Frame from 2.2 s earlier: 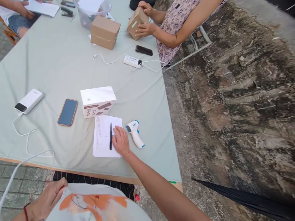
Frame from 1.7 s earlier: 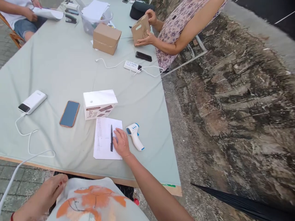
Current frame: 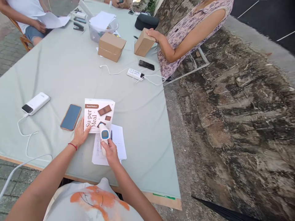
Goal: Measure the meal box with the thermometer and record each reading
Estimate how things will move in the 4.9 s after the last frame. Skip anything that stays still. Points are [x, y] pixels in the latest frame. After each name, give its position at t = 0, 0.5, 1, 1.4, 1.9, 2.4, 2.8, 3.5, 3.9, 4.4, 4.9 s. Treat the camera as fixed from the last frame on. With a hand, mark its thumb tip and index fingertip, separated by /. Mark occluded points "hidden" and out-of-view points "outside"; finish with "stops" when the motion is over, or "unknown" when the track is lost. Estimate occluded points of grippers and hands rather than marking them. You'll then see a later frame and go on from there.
white Super Meal box: [98, 115] [99, 115] [99, 115] [99, 117] [104, 112] stops
white and blue infrared thermometer: [105, 136] [104, 137] [107, 140] [129, 139] [135, 145] stops
black pen: [112, 135] [112, 135] [112, 135] [112, 135] [112, 135] [121, 151] [117, 149] stops
right hand: [102, 141]/[100, 139] [101, 141]/[100, 141] [103, 145]/[102, 143] [125, 144]/[131, 139] [113, 142]/[115, 138] [116, 148]/[116, 144] [108, 145]/[107, 144] [105, 145]/[104, 146] stops

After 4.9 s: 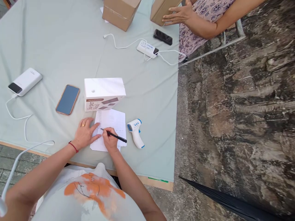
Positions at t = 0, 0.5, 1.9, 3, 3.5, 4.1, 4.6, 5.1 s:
white and blue infrared thermometer: [136, 132] [136, 132] [134, 126] [105, 119] [106, 121] [132, 126] [137, 135] [137, 135]
left hand: [100, 134]/[99, 124] [100, 134]/[99, 124] [91, 106]/[84, 94] [89, 107]/[86, 98] [93, 112]/[83, 96] [90, 107]/[83, 98] [102, 159]/[102, 134] [99, 150]/[102, 138]
right hand: [104, 131]/[103, 131] [104, 131]/[103, 132] [128, 129]/[132, 127] [101, 121]/[101, 121] [101, 123]/[102, 123] [126, 129]/[133, 124] [124, 133]/[125, 129] [119, 134]/[117, 125]

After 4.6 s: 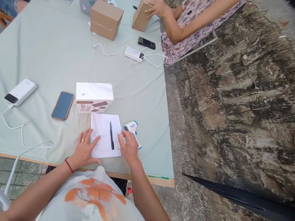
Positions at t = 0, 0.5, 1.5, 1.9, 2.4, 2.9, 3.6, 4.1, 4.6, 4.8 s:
black pen: [112, 136] [113, 136] [113, 144] [112, 145] [112, 144] [112, 144] [112, 144] [112, 143] [112, 144] [107, 139]
left hand: [101, 163]/[99, 137] [98, 154]/[99, 141] [99, 160]/[99, 144] [99, 160]/[99, 145] [99, 159]/[99, 144] [99, 159]/[99, 144] [99, 159]/[99, 144] [99, 159]/[99, 144] [99, 159]/[99, 145] [98, 156]/[97, 145]
right hand: [120, 135]/[121, 131] [115, 136]/[113, 127] [102, 140]/[101, 141] [101, 140]/[100, 141] [101, 139]/[100, 141] [101, 139]/[100, 141] [102, 139]/[101, 141] [103, 139]/[102, 140] [108, 136]/[105, 132] [114, 136]/[107, 128]

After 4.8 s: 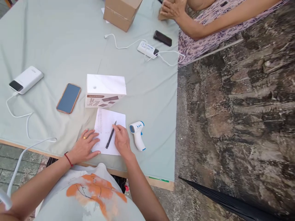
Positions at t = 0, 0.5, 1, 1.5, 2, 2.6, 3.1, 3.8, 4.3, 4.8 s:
white and blue infrared thermometer: [137, 134] [136, 129] [115, 125] [107, 119] [107, 118] [110, 123] [132, 125] [138, 134] stops
black pen: [111, 135] [106, 144] [106, 144] [106, 144] [106, 144] [106, 144] [106, 144] [110, 134] [121, 144] [116, 143]
left hand: [100, 151]/[100, 141] [96, 104]/[89, 87] [92, 105]/[89, 97] [92, 106]/[89, 96] [92, 106]/[89, 97] [93, 107]/[88, 96] [92, 108]/[85, 93] [94, 125]/[93, 118] [102, 141]/[100, 127] [102, 141]/[100, 128]
right hand: [118, 133]/[111, 125] [131, 134]/[139, 130] [112, 132]/[108, 132] [103, 123]/[101, 123] [102, 123]/[101, 123] [105, 128]/[104, 125] [126, 130]/[131, 125] [110, 129]/[113, 124] [114, 136]/[113, 132] [105, 137]/[105, 138]

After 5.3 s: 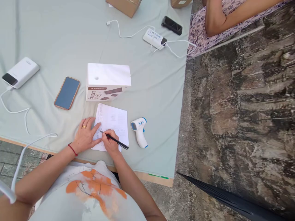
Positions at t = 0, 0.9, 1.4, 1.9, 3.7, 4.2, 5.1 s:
white Super Meal box: [108, 82] [108, 82] [108, 82] [108, 82] [108, 82] [100, 81] [102, 93]
white and blue infrared thermometer: [139, 131] [139, 131] [139, 131] [139, 131] [139, 131] [158, 127] [106, 118]
black pen: [115, 140] [116, 140] [115, 140] [116, 140] [113, 132] stops
left hand: [101, 138]/[100, 124] [101, 137]/[99, 124] [100, 136]/[99, 124] [100, 136]/[99, 124] [94, 109]/[82, 92] [92, 97]/[86, 86] [89, 104]/[87, 93]
right hand: [103, 133]/[103, 135] [104, 133]/[104, 135] [104, 133]/[104, 135] [104, 133]/[104, 135] [125, 131]/[122, 123] [145, 130]/[157, 126] [103, 123]/[101, 123]

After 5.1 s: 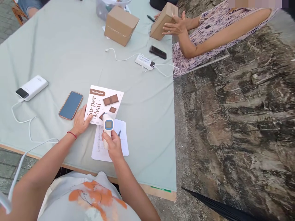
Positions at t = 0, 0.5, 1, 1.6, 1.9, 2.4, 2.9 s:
white Super Meal box: [104, 106] [104, 106] [103, 106] [100, 102] [106, 96] [110, 98] [110, 98]
white and blue infrared thermometer: [108, 128] [107, 128] [114, 134] [142, 136] [141, 135] [143, 142] [143, 142]
black pen: [119, 134] [119, 134] [119, 134] [119, 134] [119, 134] [118, 145] [121, 152]
left hand: [92, 115]/[90, 105] [92, 115]/[90, 106] [92, 115]/[90, 105] [92, 115]/[85, 100] [96, 109]/[90, 95] [100, 148]/[100, 135] [101, 157]/[103, 146]
right hand: [104, 132]/[103, 133] [103, 132]/[103, 132] [106, 139]/[107, 139] [136, 141]/[144, 138] [133, 140]/[135, 138] [119, 140]/[116, 135] [111, 145]/[107, 142]

